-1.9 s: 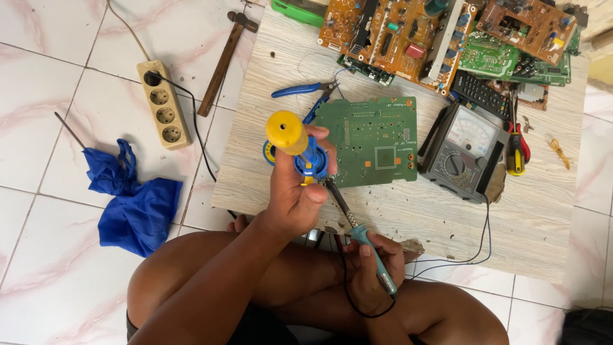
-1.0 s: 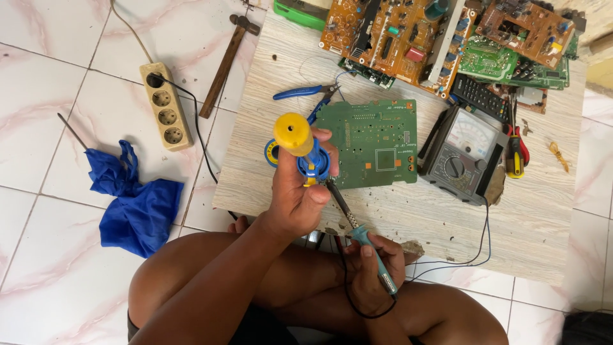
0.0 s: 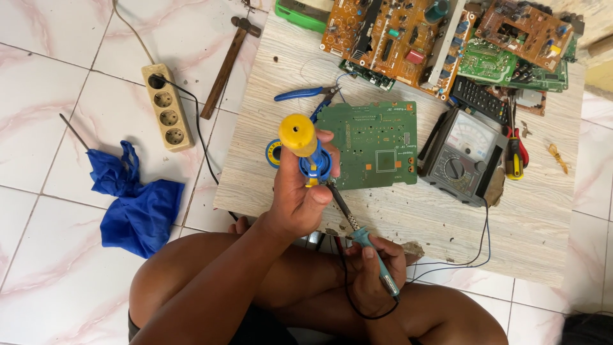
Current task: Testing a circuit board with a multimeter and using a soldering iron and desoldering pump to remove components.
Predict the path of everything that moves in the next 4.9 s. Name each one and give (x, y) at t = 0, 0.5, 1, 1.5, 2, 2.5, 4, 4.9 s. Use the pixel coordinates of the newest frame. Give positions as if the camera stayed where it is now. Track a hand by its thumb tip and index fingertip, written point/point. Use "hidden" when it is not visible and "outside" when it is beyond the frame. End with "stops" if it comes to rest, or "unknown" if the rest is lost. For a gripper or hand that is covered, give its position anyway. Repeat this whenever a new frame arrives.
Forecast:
teal-handled soldering iron: (363, 238) (363, 237) (362, 237) (361, 236) (360, 236) (358, 237) (351, 241) (353, 239)
right hand: (367, 252)/(373, 241) (368, 251)/(373, 240) (367, 252)/(373, 241) (366, 250)/(372, 240) (365, 251)/(370, 241) (362, 251)/(368, 242) (348, 255)/(360, 246) (350, 254)/(362, 246)

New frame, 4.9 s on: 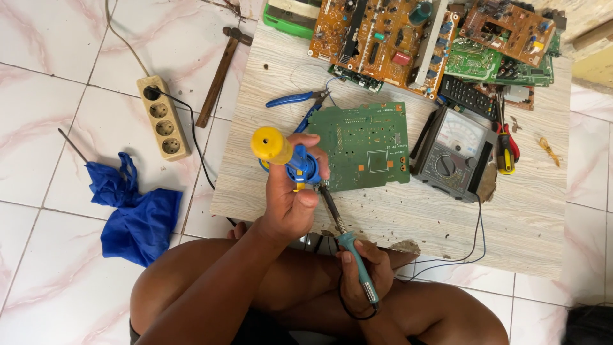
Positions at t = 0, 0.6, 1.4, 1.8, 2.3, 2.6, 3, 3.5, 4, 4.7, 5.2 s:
blue and yellow desoldering pump: (300, 167) (300, 168) (302, 169) (313, 177) (306, 190) (348, 304) (358, 332) (252, 163) (239, 154) (255, 166) (259, 173)
teal-handled soldering iron: (348, 241) (348, 243) (347, 243) (350, 242) (442, 246) (489, 277) (402, 295) (375, 255) (359, 247) (351, 242) (350, 242)
left hand: (313, 192)/(314, 139) (313, 195)/(314, 141) (315, 197)/(316, 142) (328, 203)/(327, 152) (328, 233)/(321, 184) outside/(335, 296) (356, 318)/(356, 300) (262, 184)/(276, 167) (248, 173)/(245, 139) (281, 183)/(258, 137) (285, 196)/(267, 148)
right hand: (346, 257)/(357, 248) (346, 256)/(357, 249) (347, 256)/(358, 249) (348, 255)/(359, 247) (457, 266)/(459, 254) (528, 316)/(522, 293) (435, 326)/(432, 300) (385, 267)/(391, 259) (367, 257)/(374, 249) (357, 254)/(365, 245) (356, 255)/(363, 247)

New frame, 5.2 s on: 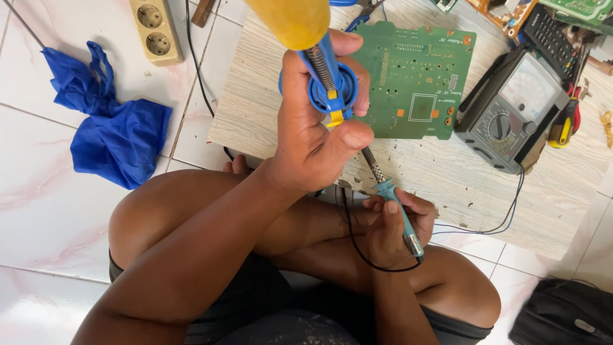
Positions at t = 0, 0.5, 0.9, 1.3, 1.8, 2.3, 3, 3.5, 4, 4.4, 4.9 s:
blue and yellow desoldering pump: (329, 84) (329, 84) (335, 89) (345, 103) (350, 112) (350, 117) (365, 131) (382, 251) (337, 189) (273, 27) (289, 47)
teal-handled soldering iron: (387, 191) (386, 189) (386, 187) (387, 185) (386, 182) (385, 182) (412, 191) (513, 229) (473, 207) (387, 203) (380, 199)
left hand: (367, 127)/(347, 45) (366, 129)/(346, 44) (373, 138)/(355, 50) (375, 162)/(360, 61) (377, 168)/(361, 70) (381, 172)/(364, 75) (404, 176)/(387, 82) (375, 302)/(367, 245) (345, 231)/(332, 185) (282, 45)/(301, 2) (310, 93)/(313, 14)
right hand: (392, 206)/(402, 198) (392, 204)/(402, 197) (389, 202)/(399, 193) (391, 196)/(396, 190) (390, 193)/(393, 188) (390, 194)/(393, 188) (421, 202)/(423, 195) (537, 256)/(533, 239) (477, 224)/(485, 218) (390, 222)/(402, 210) (382, 215)/(392, 205)

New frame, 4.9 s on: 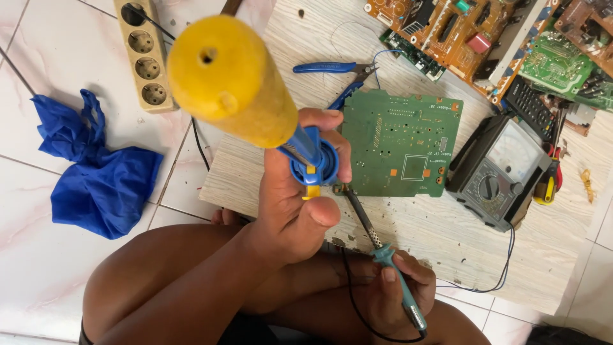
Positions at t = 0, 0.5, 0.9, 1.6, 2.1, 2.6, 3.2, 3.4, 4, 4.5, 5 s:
blue and yellow desoldering pump: (308, 153) (327, 177) (326, 184) (340, 202) (340, 200) (340, 203) (349, 219) (311, 221) (394, 340) (330, 257) (263, 125)
teal-handled soldering iron: (385, 257) (384, 254) (381, 250) (377, 245) (375, 244) (375, 245) (420, 260) (470, 264) outside (529, 329) (462, 249)
left hand: (330, 208)/(329, 115) (366, 244)/(361, 140) (380, 253)/(367, 148) (407, 278)/(390, 174) (401, 276)/(388, 173) (403, 277)/(389, 175) (413, 298)/(406, 197) (403, 341)/(383, 214) outside (356, 334)/(337, 272) (270, 142)/(260, 125)
right hand: (387, 274)/(398, 264) (385, 271)/(396, 263) (382, 264)/(393, 258) (373, 260)/(386, 252) (371, 259)/(385, 252) (372, 261)/(385, 254) (414, 274)/(432, 271) (480, 289)/(486, 275) outside outside/(542, 334) (490, 275)/(482, 256)

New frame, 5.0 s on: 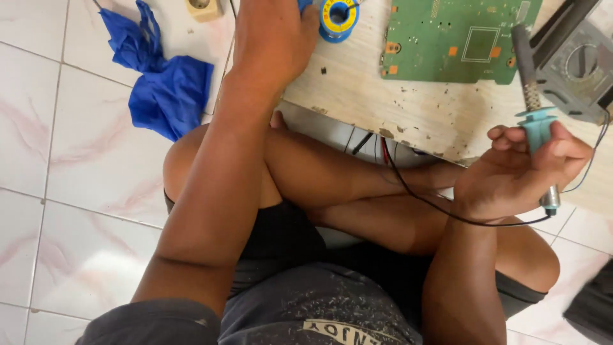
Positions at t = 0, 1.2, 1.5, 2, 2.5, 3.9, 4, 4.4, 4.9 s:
blue and yellow desoldering pump: (304, 5) (342, 3) stops
teal-handled soldering iron: (537, 127) (416, 152) (560, 144) (569, 168) (546, 142) (463, 147) stops
blue and yellow solder wire spool: (338, 18) (290, 77) (417, 54) (452, 138) (442, 124) (401, 48) stops
left hand: (311, 8)/outside (325, 74)/(311, 41) (422, 53)/(432, 17) (455, 153)/(480, 107) (441, 154)/(461, 94) (391, 74)/(409, 16) stops
right hand: (573, 150)/(564, 135) (436, 140)/(432, 131) (579, 165)/(573, 146) (510, 185)/(552, 175) (492, 160)/(534, 158) (474, 164)/(481, 151) (471, 165)/(478, 151) stops

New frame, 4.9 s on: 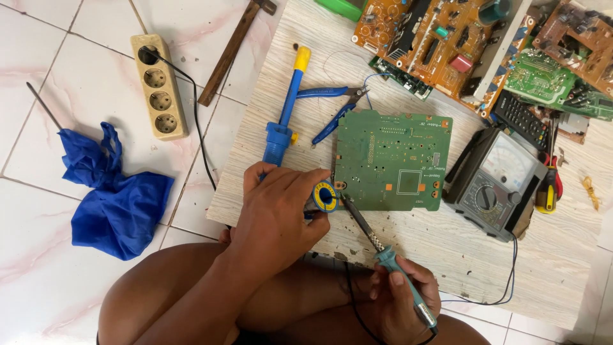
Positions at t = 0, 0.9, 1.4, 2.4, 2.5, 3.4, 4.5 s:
blue and yellow solder wire spool: (323, 196) (321, 198) (321, 196) (321, 195) (321, 193) (322, 196) (311, 179)
left hand: (318, 213)/(325, 174) (317, 212)/(326, 177) (317, 211)/(326, 176) (318, 210)/(323, 174) (319, 209)/(321, 171) (317, 209)/(323, 175) (311, 192)/(309, 161)

